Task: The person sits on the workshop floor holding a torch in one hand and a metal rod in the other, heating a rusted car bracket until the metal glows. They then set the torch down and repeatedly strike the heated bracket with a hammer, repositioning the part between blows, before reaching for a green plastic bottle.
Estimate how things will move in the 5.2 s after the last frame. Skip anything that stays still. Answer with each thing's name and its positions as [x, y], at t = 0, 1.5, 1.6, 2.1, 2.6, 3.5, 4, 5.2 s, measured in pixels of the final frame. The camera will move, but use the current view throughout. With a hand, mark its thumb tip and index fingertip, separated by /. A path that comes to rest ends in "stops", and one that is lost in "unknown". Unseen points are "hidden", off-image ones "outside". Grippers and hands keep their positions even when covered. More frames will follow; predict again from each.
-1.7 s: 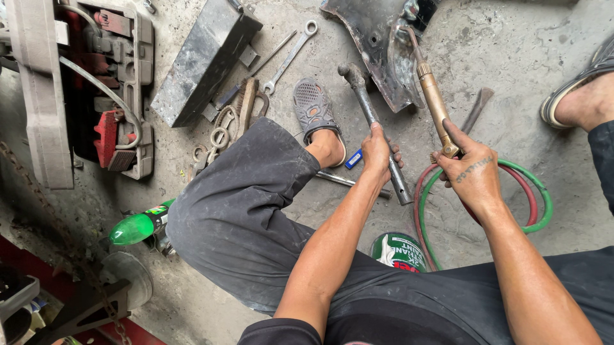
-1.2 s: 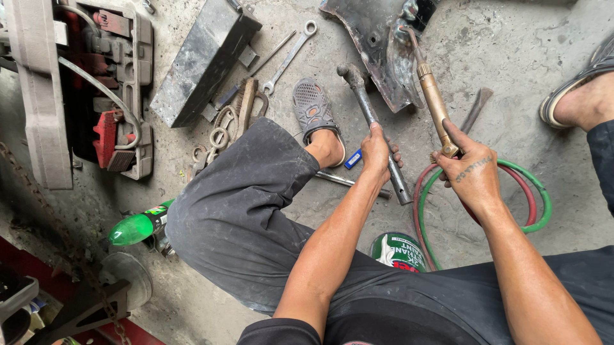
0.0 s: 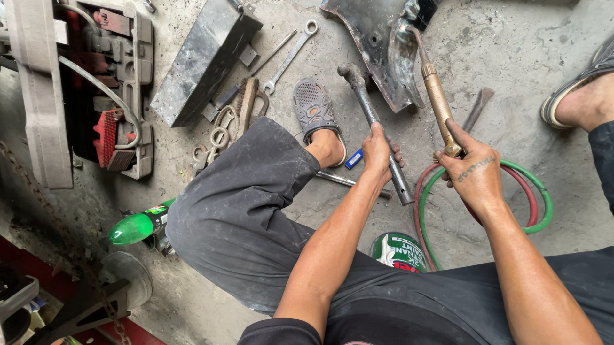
ball-peen hammer with metal handle: [372, 121] [367, 124] [361, 122] [360, 104] [372, 108] [376, 103] stops
left hand: [373, 122]/[387, 138] [366, 125]/[382, 140] [360, 125]/[377, 139] [360, 110]/[375, 125] [372, 113]/[386, 129] [377, 109]/[389, 126] stops

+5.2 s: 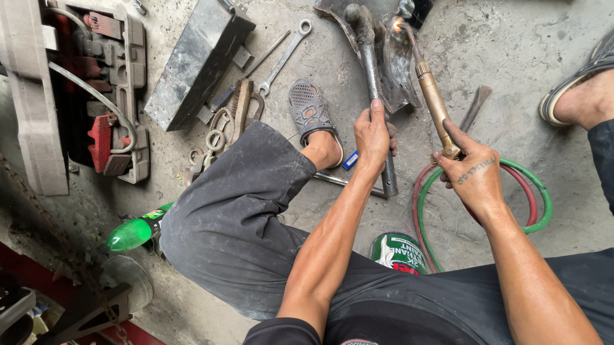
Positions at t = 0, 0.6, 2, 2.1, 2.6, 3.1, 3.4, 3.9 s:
brass gas torch with hoses: [433, 101] [467, 94] [452, 114] [452, 114] [454, 115] [478, 116] [487, 116] [505, 123]
ball-peen hammer with metal handle: [374, 91] [376, 87] [387, 98] [387, 98] [375, 84] [383, 91] [376, 95] [408, 114]
left hand: [376, 98]/[388, 118] [376, 101]/[373, 114] [387, 109]/[389, 130] [388, 109]/[390, 130] [375, 96]/[382, 115] [383, 104]/[379, 117] [378, 110]/[378, 130] [407, 126]/[401, 147]
right hand: [436, 156]/[445, 121] [457, 146]/[473, 113] [451, 169]/[462, 135] [451, 169]/[462, 135] [451, 170]/[464, 136] [468, 165]/[487, 133] [476, 176]/[496, 142] [489, 181]/[510, 146]

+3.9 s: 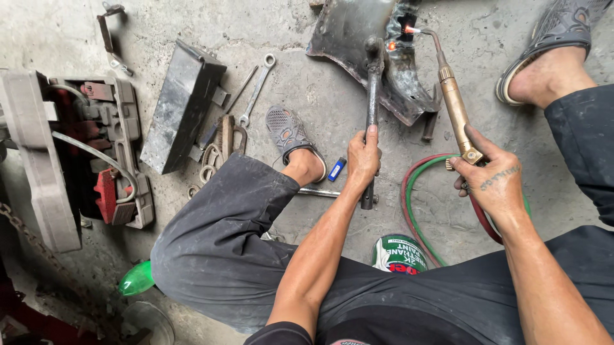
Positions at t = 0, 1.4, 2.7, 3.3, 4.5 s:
brass gas torch with hoses: [455, 105] [431, 99] [434, 103] stops
left hand: [373, 124]/[374, 145] [371, 114]/[375, 133] stops
right hand: [452, 161]/[466, 125] [433, 152]/[443, 119] [435, 154]/[445, 121] stops

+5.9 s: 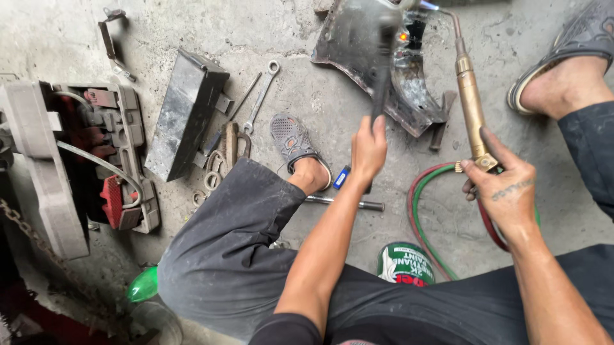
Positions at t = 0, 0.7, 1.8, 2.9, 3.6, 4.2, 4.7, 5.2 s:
brass gas torch with hoses: [470, 103] [473, 116] [463, 140] [518, 94] [560, 78] [559, 78] [526, 98] [532, 108]
ball-peen hammer with metal handle: [380, 96] [344, 126] [338, 140] stops
curved sheet-metal car bracket: [376, 50] [376, 50] [376, 50] [376, 59] [399, 24] [385, 75] [378, 87] [390, 83]
left hand: [383, 110]/[376, 113] [346, 136]/[352, 152] [346, 145]/[350, 156] [375, 115]/[379, 128] [376, 90]/[383, 96] [384, 143]/[391, 148] [386, 144]/[396, 146] [380, 138]/[389, 143]
right hand: [463, 165]/[480, 132] [470, 180]/[485, 142] [480, 204]/[487, 164] [500, 168]/[526, 125] [525, 165]/[562, 116] [530, 166]/[571, 122] [504, 177]/[534, 128] [509, 185]/[538, 140]

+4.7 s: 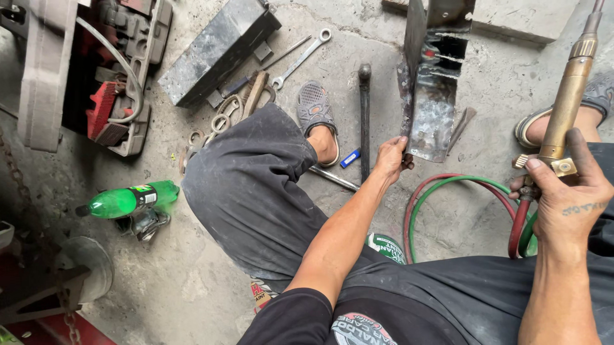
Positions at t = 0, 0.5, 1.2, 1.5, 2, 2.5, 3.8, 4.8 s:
brass gas torch with hoses: [569, 99] [572, 107] [571, 98] [567, 98] [574, 87] [557, 86] [583, 95] [558, 94]
curved sheet-metal car bracket: [432, 71] [444, 70] [437, 63] [442, 57] outside outside [424, 14] [459, 29]
left hand: [407, 134]/[414, 139] [405, 126]/[410, 133] [407, 125]/[413, 131] [413, 120]/[418, 128] [428, 63]/[432, 66] [434, 43]/[436, 48] [417, 112]/[423, 109] [419, 117]/[420, 124]
right hand: [529, 161]/[563, 128] [532, 169]/[566, 137] [532, 164]/[564, 131] [530, 161]/[567, 126] [531, 157]/[567, 124] [522, 155]/[555, 120] [533, 147]/[569, 117] [510, 139]/[520, 142]

